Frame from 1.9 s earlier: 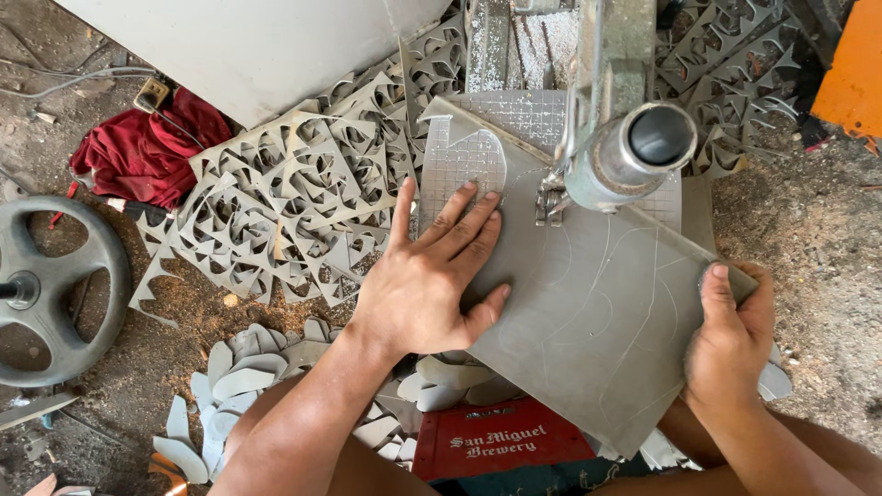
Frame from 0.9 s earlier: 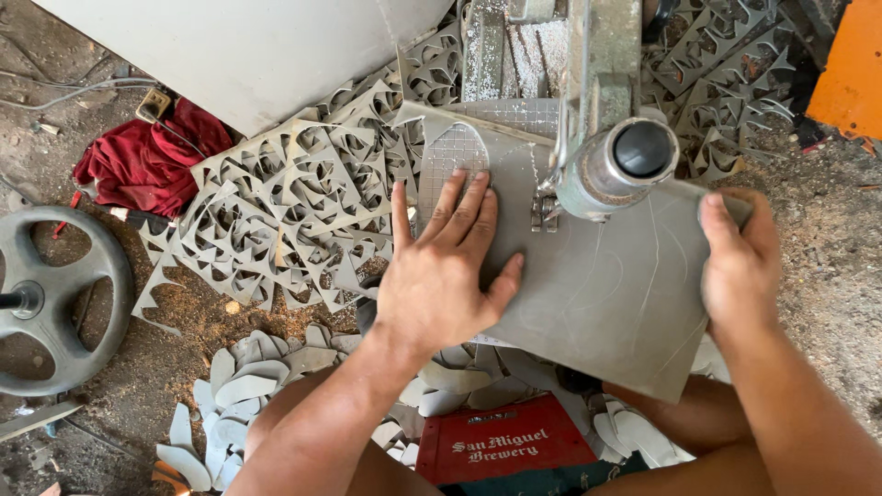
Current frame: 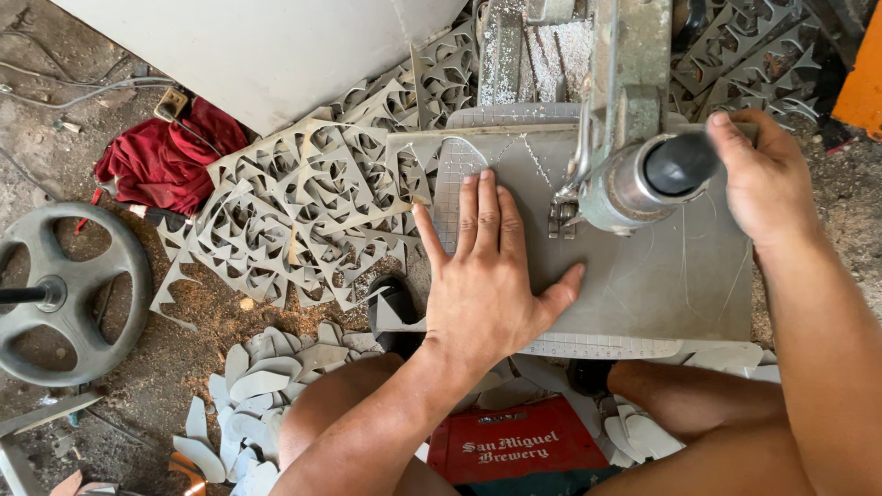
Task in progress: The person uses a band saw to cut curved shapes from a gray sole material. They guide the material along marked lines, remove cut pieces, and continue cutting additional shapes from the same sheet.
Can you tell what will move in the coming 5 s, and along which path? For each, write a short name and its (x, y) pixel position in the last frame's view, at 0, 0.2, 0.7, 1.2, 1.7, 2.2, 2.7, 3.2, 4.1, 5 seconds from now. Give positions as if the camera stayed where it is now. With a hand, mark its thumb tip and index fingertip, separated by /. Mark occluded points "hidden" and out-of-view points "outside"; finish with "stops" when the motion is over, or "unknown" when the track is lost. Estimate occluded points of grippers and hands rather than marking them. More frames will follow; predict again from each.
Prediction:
large gray sheet of sole material: (593, 237) (591, 231) (591, 218) (591, 201) (587, 185) (560, 170) (539, 163) (526, 143) (494, 126) (476, 134)
left hand: (575, 272)/(493, 192) (578, 267)/(494, 184) (579, 254)/(495, 168) (590, 246)/(493, 145) (501, 307)/(489, 221) (515, 287)/(492, 227) (532, 281)/(496, 221) (542, 273)/(495, 222) (550, 278)/(496, 228) (517, 244)/(503, 237)
right hand: (714, 120)/(710, 130) (713, 112)/(712, 124) (718, 97)/(713, 110) (719, 77)/(713, 104) (589, 293)/(597, 205) (580, 280)/(600, 180) (629, 146)/(636, 147) (615, 139)/(620, 104) (591, 48)/(594, 46) (570, 137)/(575, 115)

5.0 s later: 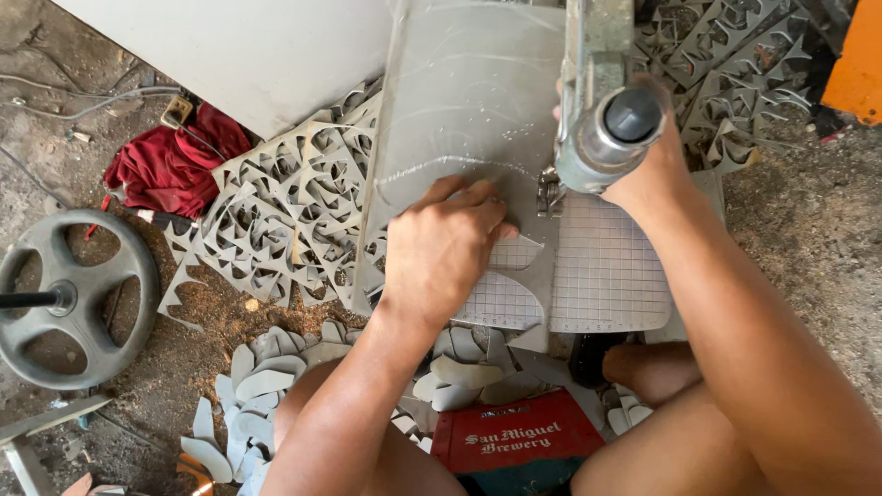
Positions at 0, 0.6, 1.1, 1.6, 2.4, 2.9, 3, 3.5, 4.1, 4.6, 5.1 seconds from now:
large gray sheet of sole material: (469, 124) (456, 137) (423, 174) (415, 192) (417, 168) (421, 125) (425, 109) (479, 117) (621, 150) (636, 190) (635, 194)
curved gray sole piece: hidden hidden hidden hidden hidden (468, 222) (476, 214) (552, 385) hidden hidden hidden
pointed gray offcut: hidden hidden hidden hidden (621, 219) (603, 187) (596, 187) (593, 243) hidden hidden hidden
left hand: (510, 229)/(497, 223) (512, 239)/(506, 177) (501, 251)/(470, 186) (499, 270)/(492, 216) (501, 241)/(496, 190) (512, 188)/(493, 144) (488, 159)/(493, 131) (526, 297)/(507, 276) (476, 258)/(519, 247) (523, 296)/(512, 266) (523, 289)/(509, 265)
right hand: (560, 126)/(564, 104) (595, 153)/(587, 133) (588, 290)/(597, 237) (620, 262)/(610, 226) (614, 238)/(615, 201) (608, 195)/(614, 177) (604, 191)/(610, 174) (572, 318)/(599, 280) (613, 299)/(622, 220) (584, 308)/(607, 221) (580, 296)/(611, 213)

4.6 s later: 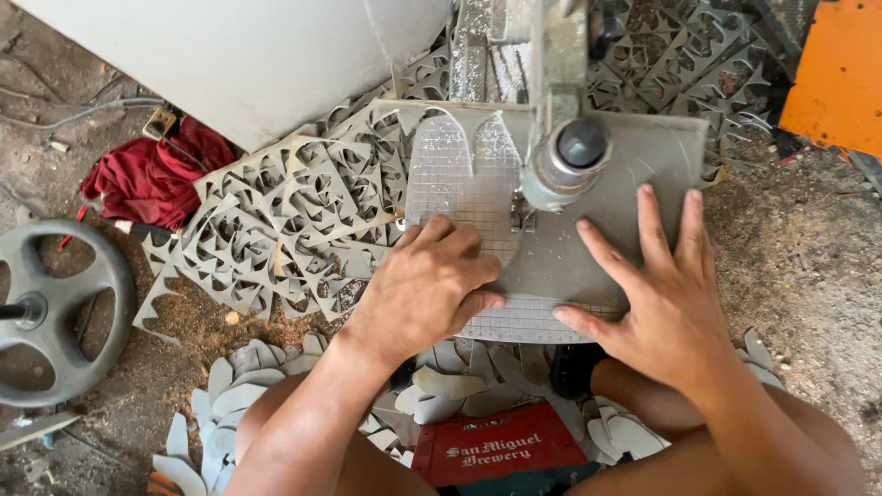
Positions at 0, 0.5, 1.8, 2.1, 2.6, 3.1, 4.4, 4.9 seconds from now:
large gray sheet of sole material: (606, 207) (605, 211) (599, 212) (604, 208) (601, 212) (604, 203) (620, 199) (627, 208)
left hand: (500, 308)/(490, 279) (500, 301)/(486, 278) (512, 304)/(495, 283) (508, 306)/(495, 280) (507, 304)/(493, 284) (508, 291)/(495, 273) (502, 246)/(487, 215) (494, 223)/(482, 179)
right hand: (560, 320)/(581, 235) (556, 308)/(584, 227) (558, 310)/(589, 227) (558, 305)/(593, 227) (555, 310)/(595, 233) (554, 302)/(601, 228) (572, 299)/(615, 223) (543, 293)/(613, 236)

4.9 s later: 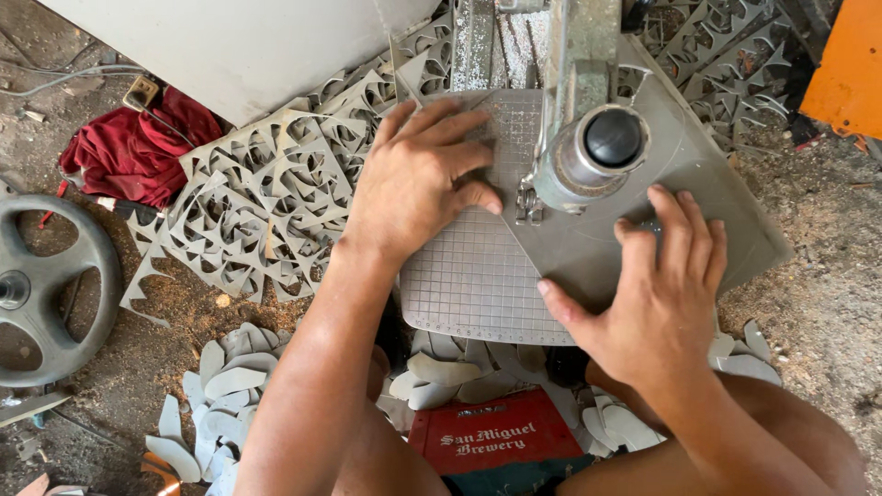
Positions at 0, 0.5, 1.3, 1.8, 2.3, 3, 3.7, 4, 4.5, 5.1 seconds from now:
large gray sheet of sole material: (641, 200) (651, 203) (655, 158) (659, 148) (558, 335) (502, 304) (503, 293) (504, 287) (507, 271) (511, 254)
left hand: (497, 212)/(485, 164) (498, 192)/(484, 134) (491, 174)/(475, 110) (412, 96)/(399, 55) (512, 343)/(489, 259) (525, 402)/(510, 317) (505, 374)/(516, 305) (512, 374)/(524, 302) (508, 358)/(530, 288) (539, 366)/(533, 264)
right hand: (546, 287)/(623, 229) (536, 275)/(608, 223) (543, 244)/(608, 143) (577, 177)/(592, 117) (563, 380)/(568, 293) (537, 344)/(536, 280) (539, 328)/(539, 267) (547, 317)/(548, 259) (553, 296)/(556, 242) (560, 267)/(564, 217)

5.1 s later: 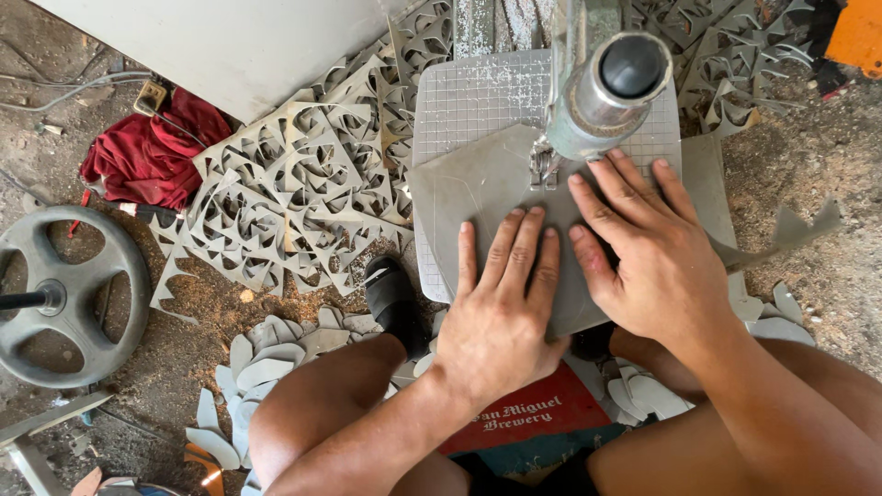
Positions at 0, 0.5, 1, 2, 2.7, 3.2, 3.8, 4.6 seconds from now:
large gray sheet of sole material: (526, 225) (529, 211) (532, 192) (531, 165) (527, 140) (529, 117) (539, 94) (550, 77)
left hand: (562, 336)/(550, 233) (605, 326)/(517, 239) (592, 301)/(504, 194) (538, 283)/(501, 224) (529, 252)/(491, 206) (523, 229)/(480, 188) (517, 198)/(472, 149) (516, 178)/(476, 118)
right hand: (578, 234)/(579, 183) (578, 215)/(582, 167) (579, 203)/(581, 158) (599, 207)/(595, 153) (595, 180)/(596, 140) (589, 165)/(594, 116) (586, 169)/(610, 107) (595, 225)/(571, 145)

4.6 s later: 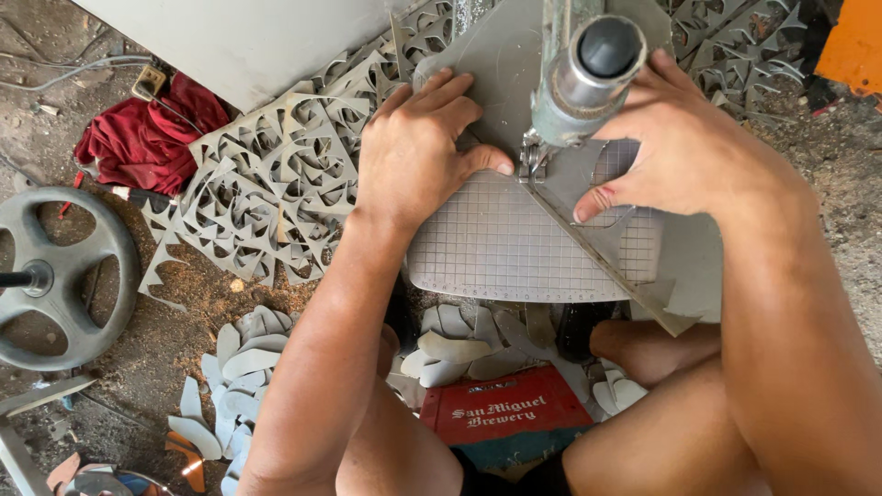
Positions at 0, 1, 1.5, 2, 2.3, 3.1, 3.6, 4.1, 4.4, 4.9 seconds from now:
large gray sheet of sole material: (544, 76) (645, 94) (669, 153) (668, 178) (672, 165) (659, 50) (470, 117) (476, 161) (478, 156) (482, 141)
left hand: (508, 174)/(471, 113) (567, 271)/(525, 232) (497, 246)/(471, 215) (477, 220)/(449, 193) (479, 209)/(449, 181) (434, 165)/(461, 124) (513, 366)/(520, 342) (497, 278)/(477, 203) (499, 266)/(487, 195) (498, 250)/(488, 179)
right hand: (583, 224)/(563, 144) (550, 209)/(595, 126) (595, 237)/(613, 177) (568, 228)/(597, 176) (570, 212)/(596, 159) (571, 181)/(596, 150) (527, 285)/(521, 246) (577, 283)/(600, 246) (574, 276)/(601, 245) (569, 261)/(598, 234)

